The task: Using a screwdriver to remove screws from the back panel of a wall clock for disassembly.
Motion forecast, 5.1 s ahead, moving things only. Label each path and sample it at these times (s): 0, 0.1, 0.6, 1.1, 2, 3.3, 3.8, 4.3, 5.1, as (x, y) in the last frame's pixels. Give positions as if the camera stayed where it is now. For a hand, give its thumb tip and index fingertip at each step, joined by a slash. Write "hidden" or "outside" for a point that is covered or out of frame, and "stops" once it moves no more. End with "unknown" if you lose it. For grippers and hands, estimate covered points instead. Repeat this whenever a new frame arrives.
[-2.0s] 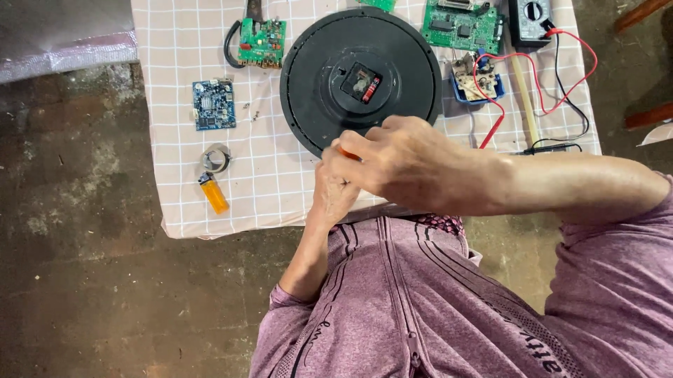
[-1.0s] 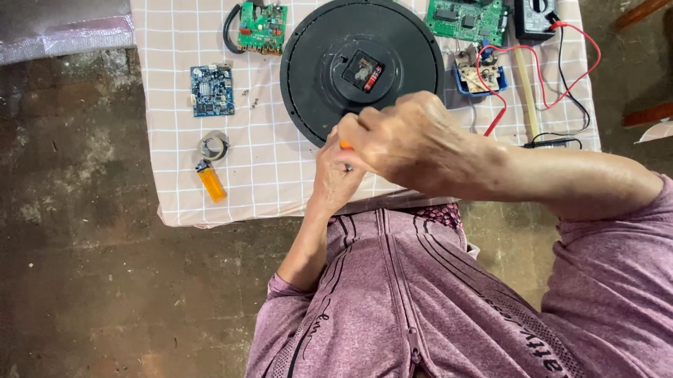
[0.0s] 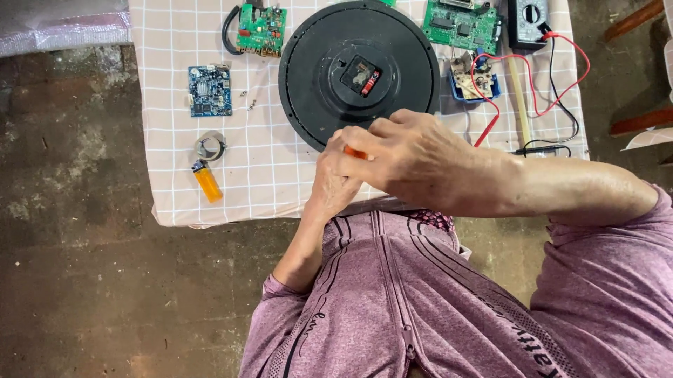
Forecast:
right hand: (359, 147)/(347, 155) (346, 160)/(359, 149) (349, 166)/(373, 142) (344, 169)/(365, 138) (361, 153)/(350, 152) (359, 158)/(345, 147) (354, 157)/(352, 144) (339, 162)/(362, 136) (340, 150)/(366, 140)

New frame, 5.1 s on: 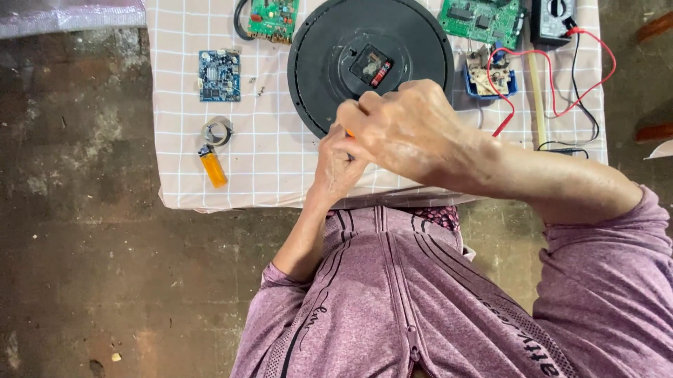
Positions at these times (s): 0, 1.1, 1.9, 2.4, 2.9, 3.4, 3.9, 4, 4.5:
blue and orange screwdriver: (351, 138) (353, 139) (359, 143) (359, 146) (365, 141) (355, 132) (355, 136) (356, 121) (361, 122)
left hand: (372, 143)/(362, 144) (367, 143)/(359, 145) (375, 145)/(378, 135) (375, 146)/(372, 138) (377, 151)/(373, 144) (371, 148)/(364, 133) (366, 144)/(365, 140) (366, 142)/(365, 142) (372, 133)/(372, 131)
right hand: (340, 139)/(368, 129) (362, 135)/(344, 125) (366, 138)/(347, 125) (352, 146)/(365, 132) (347, 155)/(365, 130) (359, 147)/(342, 130) (353, 134)/(365, 124) (339, 131)/(373, 112) (367, 120)/(364, 111)

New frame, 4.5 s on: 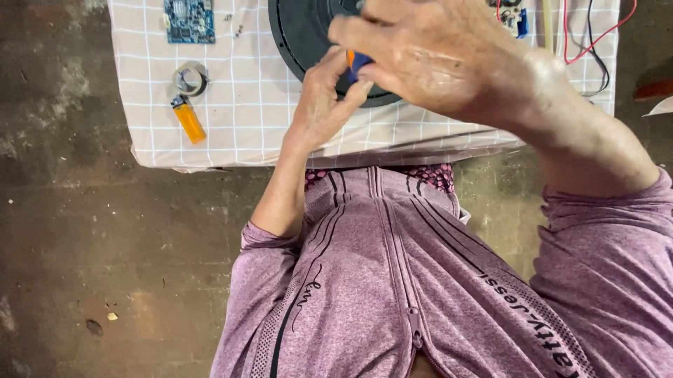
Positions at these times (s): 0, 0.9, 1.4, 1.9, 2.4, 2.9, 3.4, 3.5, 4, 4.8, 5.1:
blue and orange screwdriver: (357, 61) (397, 36) (380, 58) (366, 57) (365, 71) (371, 82) (377, 69) (372, 61) (370, 56) (365, 71) (369, 64)
left hand: (369, 77)/(369, 75) (284, 71)/(274, 54) (296, 79)/(289, 61) (380, 87)/(353, 33) (390, 85)/(375, 46) (399, 87)/(398, 63) (390, 89)/(387, 68) (390, 89)/(387, 56) (381, 82)/(381, 58) (379, 92)/(380, 62) (378, 82)/(380, 53)
right hand: (364, 60)/(361, 48) (407, 45)/(415, 15) (386, 60)/(375, 30) (363, 63)/(363, 40) (369, 80)/(367, 46) (367, 100)/(394, 67) (384, 85)/(392, 44) (371, 84)/(394, 39) (370, 67)/(404, 37) (376, 72)/(380, 53) (386, 55)/(374, 41)

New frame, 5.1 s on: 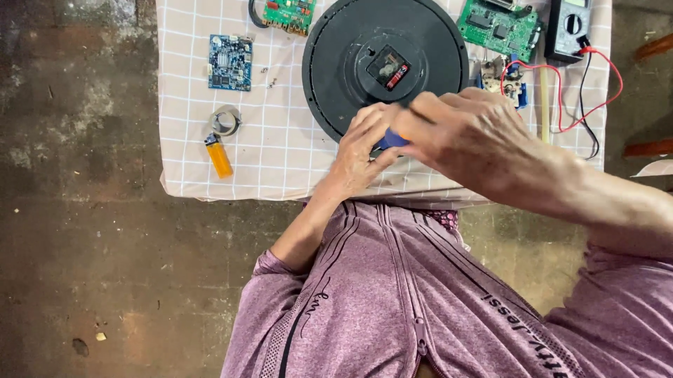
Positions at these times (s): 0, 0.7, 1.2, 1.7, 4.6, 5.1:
blue and orange screwdriver: (394, 139) (389, 141) (385, 136) (395, 129) (463, 109) (463, 109)
left hand: (399, 149)/(400, 122) (400, 147)/(401, 122) (395, 143)/(395, 125) (387, 141)/(397, 130) (312, 134)/(319, 143) (315, 130)/(313, 126)
right hand: (410, 133)/(401, 121) (421, 118)/(402, 115) (395, 131)/(404, 122) (378, 123)/(416, 120) unknown

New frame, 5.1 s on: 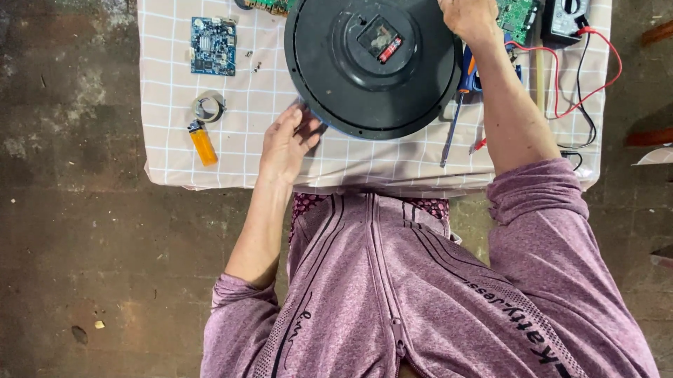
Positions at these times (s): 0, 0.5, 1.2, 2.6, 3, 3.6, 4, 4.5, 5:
round black wall clock: (375, 47) (367, 44) (365, 44) (360, 92) (356, 95) (363, 87) (367, 82) (373, 80) (373, 83)
left hand: (303, 111)/(302, 108) (322, 85)/(304, 75) (314, 85)/(300, 75) (315, 105)/(290, 89) (299, 111)/(276, 102) (274, 86)/(268, 81) (279, 60)/(278, 66) (289, 67)/(284, 65) (294, 73)/(284, 71)

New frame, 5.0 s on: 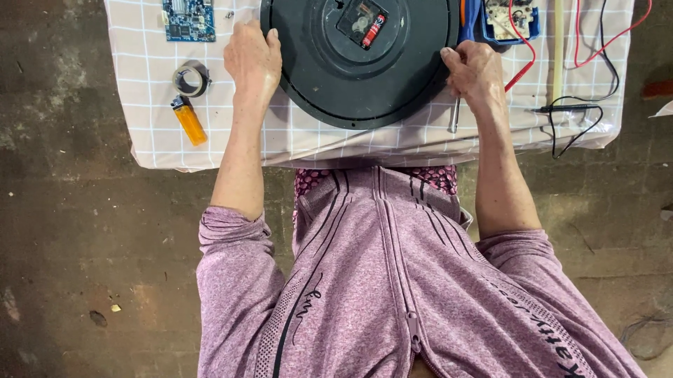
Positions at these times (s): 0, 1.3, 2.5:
left hand: (272, 29)/(261, 27) (255, 34)/(255, 36) (257, 5)/(254, 12)
right hand: (446, 49)/(450, 68) (440, 71)/(437, 78) (440, 78)/(443, 64)

